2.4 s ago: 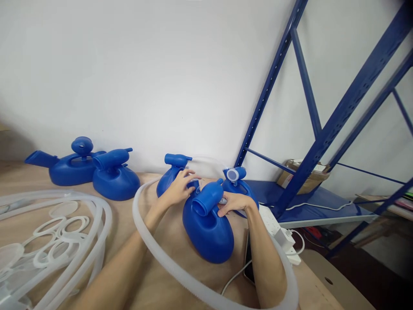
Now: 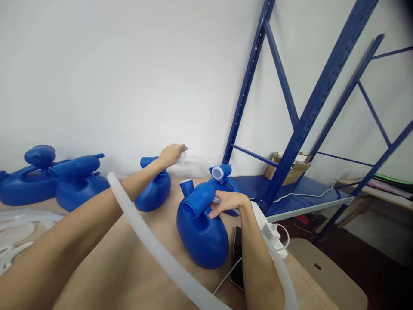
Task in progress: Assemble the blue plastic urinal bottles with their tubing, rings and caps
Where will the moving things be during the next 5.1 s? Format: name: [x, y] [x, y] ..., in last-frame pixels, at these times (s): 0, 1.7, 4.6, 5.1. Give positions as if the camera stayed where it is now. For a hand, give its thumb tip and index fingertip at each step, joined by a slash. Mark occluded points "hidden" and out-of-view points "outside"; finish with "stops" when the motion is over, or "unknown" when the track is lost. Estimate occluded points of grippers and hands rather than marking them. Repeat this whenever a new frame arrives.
blue plastic urinal bottle: [202, 228] [200, 223] [199, 210] [196, 218]
translucent white corrugated tube: [168, 263] outside [102, 288] [106, 287]
left hand: [185, 149]/[184, 152] [212, 187]/[219, 183] outside [155, 200]/[160, 194]
right hand: [209, 220]/[214, 212] [214, 187]/[220, 164] [114, 217]/[107, 204] [200, 176]/[196, 176]

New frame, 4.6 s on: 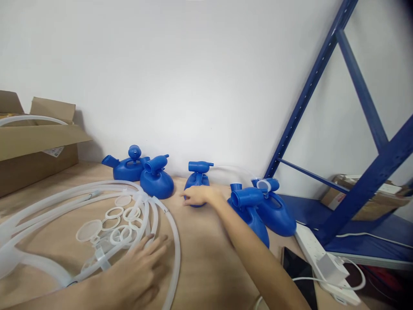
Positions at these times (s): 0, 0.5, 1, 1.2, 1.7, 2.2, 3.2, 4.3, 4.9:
blue plastic urinal bottle: [250, 219] [247, 225] [252, 229] [247, 215] [239, 215] [236, 210] [235, 200] [219, 187] [219, 187]
blue plastic urinal bottle: [276, 211] [276, 211] [276, 211] [276, 211] [276, 211] [276, 211] [271, 210] [255, 225] [252, 225]
translucent white cap: [263, 185] [263, 185] [263, 185] [263, 185] [263, 185] [263, 185] [263, 185] [232, 195] [235, 197]
left hand: [162, 292]/[169, 273] [210, 199]/[212, 195] [237, 188]/[231, 187] [230, 189]/[220, 191] [225, 193]/[209, 194] unknown
right hand: [182, 205]/[176, 194] [251, 187]/[244, 186] [252, 191]/[242, 187] [246, 183]/[247, 175] [243, 183]/[239, 175] [244, 181]/[238, 176] [274, 194]/[287, 190] [246, 184]/[242, 182] [240, 184]/[237, 186]

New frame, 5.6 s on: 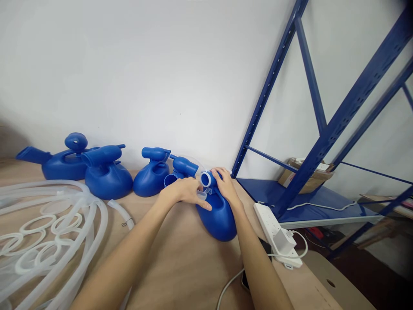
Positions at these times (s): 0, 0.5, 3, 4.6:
white plastic ring: [206, 178] [205, 176] [116, 227] hidden
left hand: [209, 206]/[201, 192] [212, 189]/[211, 191] [114, 184]/[99, 183] [80, 168]/[57, 180]
right hand: [213, 169]/[209, 171] [212, 169]/[210, 170] [212, 171]/[208, 171] [209, 173]/[215, 163]

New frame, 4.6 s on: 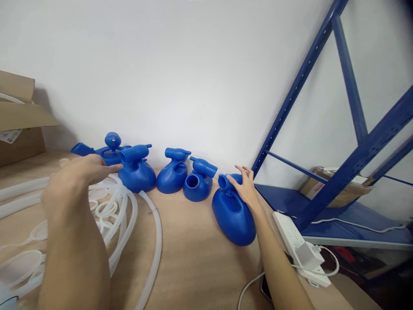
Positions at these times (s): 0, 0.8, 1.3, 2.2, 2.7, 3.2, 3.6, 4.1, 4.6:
blue plastic urinal bottle: [234, 214] [231, 228] [230, 230] [229, 232] [226, 239] [226, 238] [225, 237] [221, 242] [221, 243]
translucent white corrugated tube: hidden [234, 177] [237, 178] [241, 180] [246, 187] [246, 186] [245, 186] [247, 189] [248, 190]
left hand: [121, 163]/[104, 172] [232, 198]/[230, 184] [230, 200]/[227, 186] [226, 201]/[223, 186] [223, 203]/[220, 187] [229, 201]/[219, 191] [229, 199]/[218, 190] [233, 207]/[221, 188] [232, 206]/[220, 190]
right hand: [229, 176]/[235, 167] [243, 179]/[240, 182] [242, 177]/[238, 184] [241, 188]/[237, 175] [239, 198]/[238, 186] [239, 193]/[248, 191] [238, 193]/[246, 189] [237, 199]/[241, 193] [240, 195]/[254, 190]

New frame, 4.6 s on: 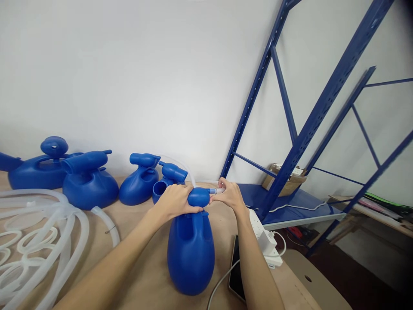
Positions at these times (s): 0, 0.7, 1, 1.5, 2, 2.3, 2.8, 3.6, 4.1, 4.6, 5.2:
left hand: [202, 208]/[191, 193] [202, 207]/[199, 183] [202, 207]/[199, 184] [202, 206]/[198, 185] [203, 206]/[197, 186] [203, 206]/[197, 186] [203, 206]/[197, 186] [203, 206]/[198, 186] stops

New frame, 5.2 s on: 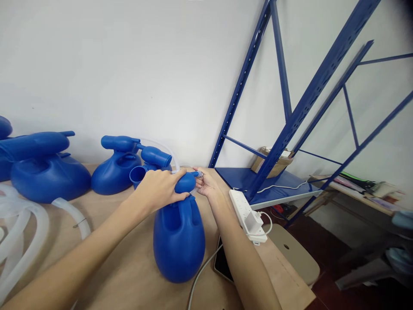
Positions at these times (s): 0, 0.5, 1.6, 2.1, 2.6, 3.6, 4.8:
blue plastic urinal bottle: [179, 234] [180, 234] [180, 236] [184, 242] [183, 247] [156, 252] [153, 251]
translucent white corrugated tube: [200, 176] [200, 175] [201, 172] hidden hidden [194, 168] [193, 167]
left hand: [189, 192]/[185, 170] [189, 192]/[183, 170] [189, 193]/[185, 170] [194, 200]/[188, 176] [197, 206]/[191, 177] [174, 211]/[181, 177] [173, 212]/[181, 176]

